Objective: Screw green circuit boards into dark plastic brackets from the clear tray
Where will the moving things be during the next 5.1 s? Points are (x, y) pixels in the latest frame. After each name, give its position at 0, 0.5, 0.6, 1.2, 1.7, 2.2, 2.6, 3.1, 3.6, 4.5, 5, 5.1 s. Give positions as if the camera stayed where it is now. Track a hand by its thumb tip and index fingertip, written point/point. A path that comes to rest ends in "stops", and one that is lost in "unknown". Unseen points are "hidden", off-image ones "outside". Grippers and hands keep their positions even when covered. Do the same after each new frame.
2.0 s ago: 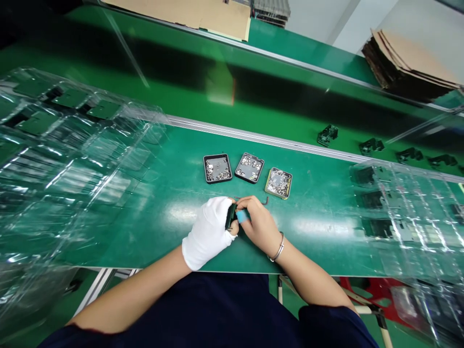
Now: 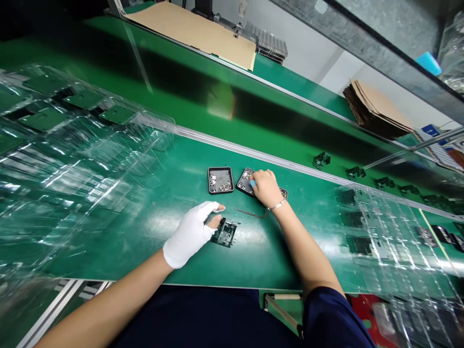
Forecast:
dark green plastic bracket: (224, 232) (229, 227) (229, 227) (226, 229) (227, 234) (228, 234) (228, 239) (227, 226) (215, 223) (215, 222) (227, 218) (222, 221)
left hand: (220, 214)/(222, 211) (231, 234)/(220, 248) (230, 239)/(218, 250) (227, 237)/(229, 216) (227, 236)/(233, 219) (229, 242)/(231, 218) (224, 227)/(222, 233) (227, 241)/(224, 211) (210, 235)/(210, 213) (209, 236)/(212, 212) (217, 246)/(215, 208) (217, 238)/(218, 207)
right hand: (256, 183)/(250, 184) (236, 240)/(230, 241) (234, 241)/(231, 243) (245, 224)/(242, 227) (238, 230)/(234, 231) (241, 228)/(233, 222) (235, 233)/(227, 231) (246, 218)/(239, 216) (241, 220)/(232, 219) (237, 228)/(229, 228) (229, 229)/(230, 226) (226, 236)/(223, 233)

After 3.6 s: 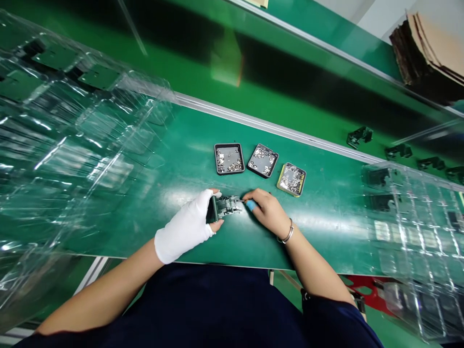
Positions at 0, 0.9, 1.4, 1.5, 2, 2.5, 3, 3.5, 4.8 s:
dark green plastic bracket: (224, 207) (225, 205) (238, 204) (231, 208) (242, 219) (251, 220) (251, 220) (242, 219) (243, 217)
left hand: (220, 218)/(219, 195) (219, 218)/(220, 195) (228, 231)/(224, 192) (228, 222)/(227, 190) (232, 223)/(234, 200) (230, 218)/(233, 202) (247, 229)/(243, 238) (239, 211)/(248, 198) (237, 202)/(239, 188)
right hand: (252, 202)/(243, 201) (248, 210)/(240, 210) (240, 214)/(241, 211) (236, 221)/(233, 217) (297, 174)/(287, 168) (294, 179)/(289, 178) (257, 226)/(250, 226) (254, 210)/(253, 211) (258, 201)/(253, 194)

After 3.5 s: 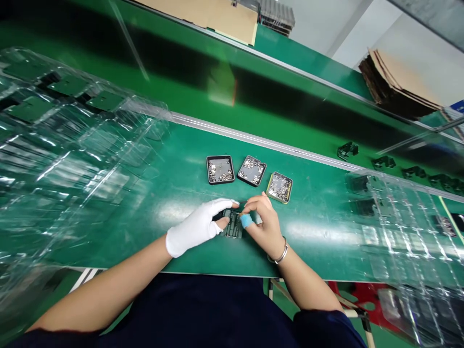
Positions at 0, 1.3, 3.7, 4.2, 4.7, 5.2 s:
dark green plastic bracket: (231, 224) (234, 225) (319, 137) stops
dark green plastic bracket: hidden hidden (94, 130) (228, 218) (228, 223) (228, 223)
left hand: (229, 216)/(238, 205) (227, 208)/(229, 195) (95, 148)/(70, 104) (197, 195)/(206, 185) (223, 160)/(223, 161) (225, 165)/(224, 167)
right hand: (243, 215)/(242, 216) (247, 207)/(242, 201) (233, 202)/(226, 185) (231, 229)/(228, 198) (247, 224)/(242, 201) (246, 221)/(240, 203)

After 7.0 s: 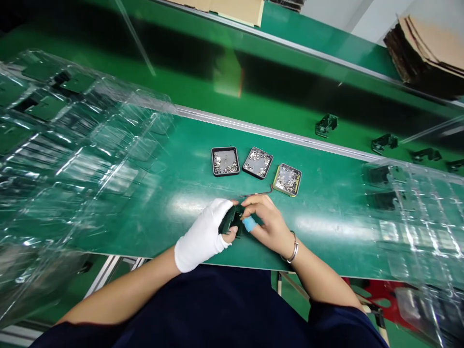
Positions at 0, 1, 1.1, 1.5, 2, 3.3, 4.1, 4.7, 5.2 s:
dark green plastic bracket: (231, 220) (234, 218) (235, 218) (240, 218) (229, 214) (229, 214) (231, 222) (229, 225) (229, 209)
left hand: (236, 225)/(238, 206) (237, 214)/(244, 208) (238, 213)/(244, 208) (242, 221)/(244, 204) (229, 211)/(229, 193) (235, 230)/(234, 204) (231, 221)/(238, 205) (226, 212)/(225, 219) (229, 225)/(223, 195)
right hand: (246, 218)/(244, 220) (247, 217)/(246, 218) (248, 218)/(246, 218) (250, 212)/(244, 210) (266, 158)/(259, 158) (247, 220)/(248, 223) (246, 213)/(240, 215) (241, 220)/(230, 217) (252, 202)/(244, 199)

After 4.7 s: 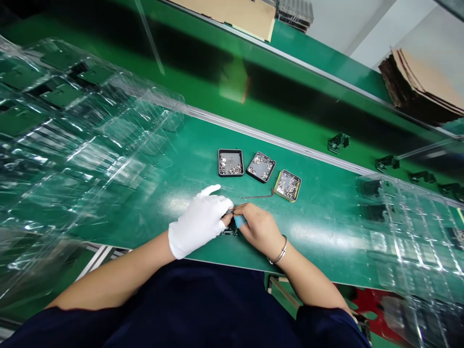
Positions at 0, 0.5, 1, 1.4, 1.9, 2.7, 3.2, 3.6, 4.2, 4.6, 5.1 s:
dark green plastic bracket: (231, 224) (231, 209) (222, 208) (223, 208) (224, 207) (227, 206) (234, 212) (240, 213) (236, 212) stops
left hand: (229, 211)/(227, 218) (231, 224)/(228, 194) (216, 215)/(217, 197) (217, 215)/(219, 197) (219, 216)/(219, 196) (231, 217)/(230, 189) (233, 223)/(234, 197) (233, 206)/(235, 199) (235, 203)/(238, 196) (236, 205)/(242, 198) (238, 203)/(241, 200)
right hand: (243, 220)/(232, 217) (253, 204)/(245, 200) (250, 209)/(238, 207) (246, 211)/(236, 208) (246, 215)/(236, 213) (238, 222)/(232, 218) (288, 180)/(280, 178) (290, 184)/(284, 179) (250, 206)/(247, 207) (244, 207)/(242, 207) (244, 208)/(242, 208)

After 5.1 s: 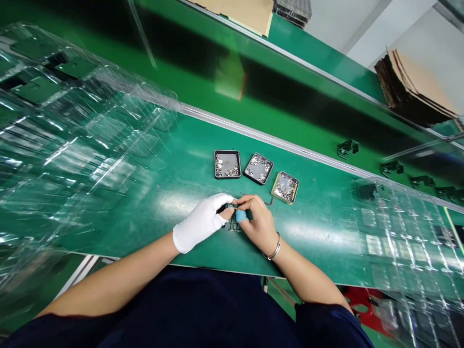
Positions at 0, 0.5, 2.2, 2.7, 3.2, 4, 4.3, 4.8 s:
dark green plastic bracket: (232, 217) (234, 217) (310, 136) stops
dark green plastic bracket: hidden hidden outside outside outside (233, 216) stops
left hand: (235, 207)/(238, 204) (231, 204)/(233, 194) outside unknown
right hand: (241, 212)/(239, 212) (244, 207)/(243, 201) unknown

